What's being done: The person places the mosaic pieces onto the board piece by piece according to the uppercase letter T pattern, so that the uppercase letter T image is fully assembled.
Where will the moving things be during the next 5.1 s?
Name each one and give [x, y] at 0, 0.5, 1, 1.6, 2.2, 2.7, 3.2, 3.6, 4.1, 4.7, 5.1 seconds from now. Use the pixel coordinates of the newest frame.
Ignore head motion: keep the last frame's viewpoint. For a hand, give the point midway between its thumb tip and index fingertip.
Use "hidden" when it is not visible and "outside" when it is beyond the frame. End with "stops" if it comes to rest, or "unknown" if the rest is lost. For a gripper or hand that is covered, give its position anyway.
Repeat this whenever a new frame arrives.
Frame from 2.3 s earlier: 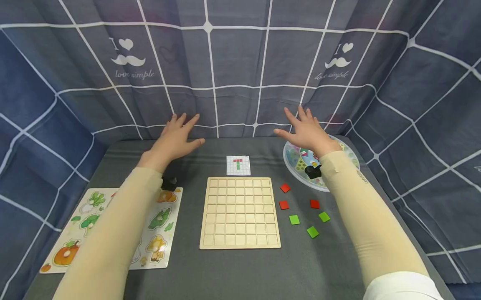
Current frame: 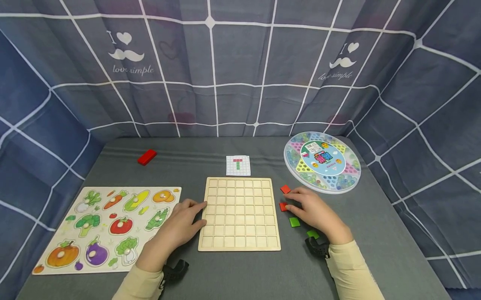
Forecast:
red square mosaic tile: [283, 207] [284, 206] [284, 203] [256, 187] [232, 191] stops
right hand: [284, 204] [283, 208] [283, 207] [254, 188] [231, 194] [228, 195] [250, 183] [271, 184] [284, 188] [284, 190] [279, 187]

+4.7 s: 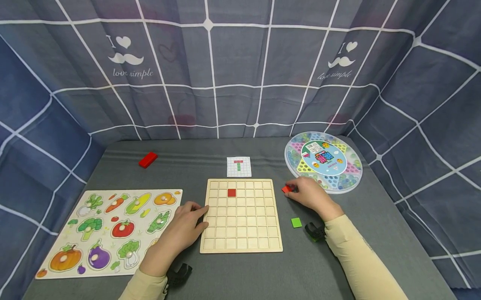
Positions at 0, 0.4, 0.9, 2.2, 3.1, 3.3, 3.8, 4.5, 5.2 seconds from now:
red square mosaic tile: [286, 189] [282, 186] [258, 184] [241, 193] stops
red square mosaic tile: [317, 205] [317, 205] [317, 205] [317, 205] [317, 205] [317, 205] [317, 205] [309, 199] [260, 188]
right hand: [285, 191] [280, 188] [256, 186] [250, 190] [304, 198] [312, 202] [316, 207] [307, 201] [258, 191]

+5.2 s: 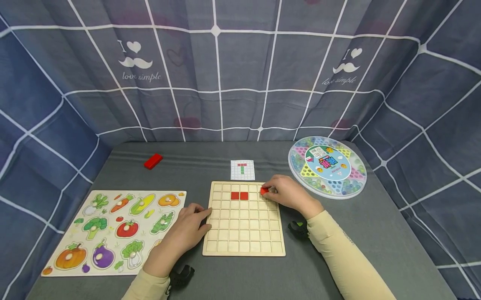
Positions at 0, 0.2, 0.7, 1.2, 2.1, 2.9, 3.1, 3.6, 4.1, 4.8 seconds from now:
red square mosaic tile: [264, 191] [257, 192] [253, 196] stops
green square mosaic tile: [299, 223] [299, 223] [299, 223] [299, 223] [299, 223] [300, 227] [300, 227] [294, 218] [271, 205] [245, 205]
right hand: [261, 194] [254, 195] [249, 199] [251, 197] [298, 217] [299, 229] [299, 229] [293, 220] [270, 207] [243, 207]

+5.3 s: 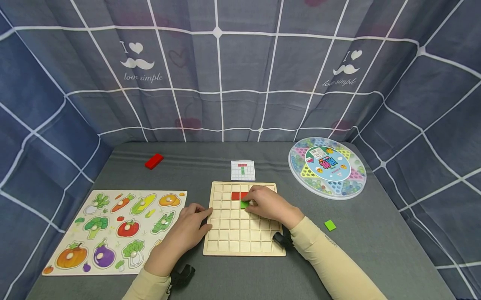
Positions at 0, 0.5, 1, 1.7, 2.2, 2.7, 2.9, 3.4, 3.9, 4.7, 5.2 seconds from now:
green square mosaic tile: [330, 225] [330, 225] [330, 225] [330, 225] [331, 225] [330, 224] [326, 221] [290, 206] [256, 207] [245, 214] [245, 214]
right hand: [242, 207] [256, 205] [292, 208] [327, 222] [329, 226] [329, 226] [326, 223] [289, 208] [255, 211] [242, 216] [247, 212]

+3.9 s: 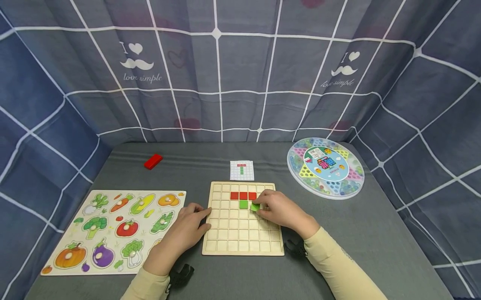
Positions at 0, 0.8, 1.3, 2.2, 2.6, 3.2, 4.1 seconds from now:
green square mosaic tile: [255, 207] [243, 214] stops
right hand: [253, 210] [241, 216] [246, 212] [291, 221] [312, 230] [315, 242] [316, 240]

